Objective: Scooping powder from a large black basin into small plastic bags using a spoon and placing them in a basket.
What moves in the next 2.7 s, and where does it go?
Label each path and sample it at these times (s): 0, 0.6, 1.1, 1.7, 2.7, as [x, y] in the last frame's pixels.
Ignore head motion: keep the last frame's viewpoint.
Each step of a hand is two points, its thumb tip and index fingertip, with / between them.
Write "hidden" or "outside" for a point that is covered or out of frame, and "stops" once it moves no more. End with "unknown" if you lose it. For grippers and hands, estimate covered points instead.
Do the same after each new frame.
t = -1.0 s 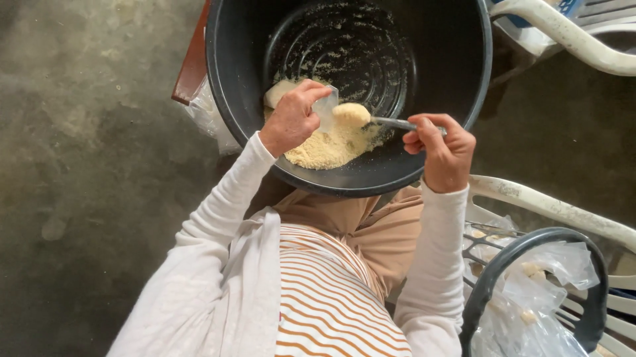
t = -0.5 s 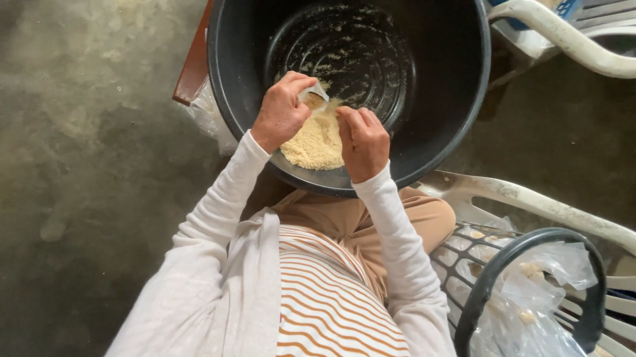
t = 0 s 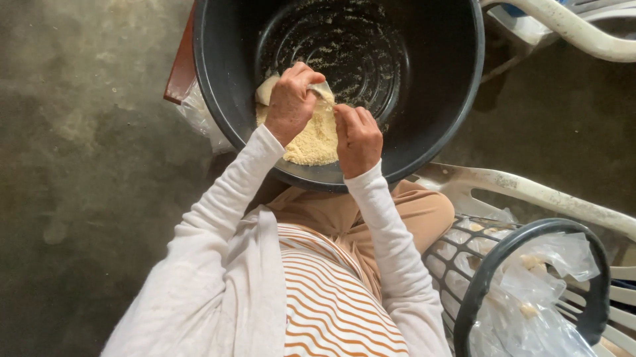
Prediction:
metal spoon: [333, 103] [369, 105] [338, 104] [334, 152] [329, 160]
small clear plastic bag of powder: [316, 92] [299, 94] [295, 107] [296, 114] [277, 104]
left hand: [305, 88]/[322, 80] [283, 83]/[302, 71] [281, 100]/[296, 99] [286, 106]/[299, 103] [258, 93]/[273, 81]
right hand: [339, 113]/[339, 110] [390, 118]/[384, 115] [357, 105]/[351, 106] [334, 164]/[340, 161] [285, 101]/[291, 102]

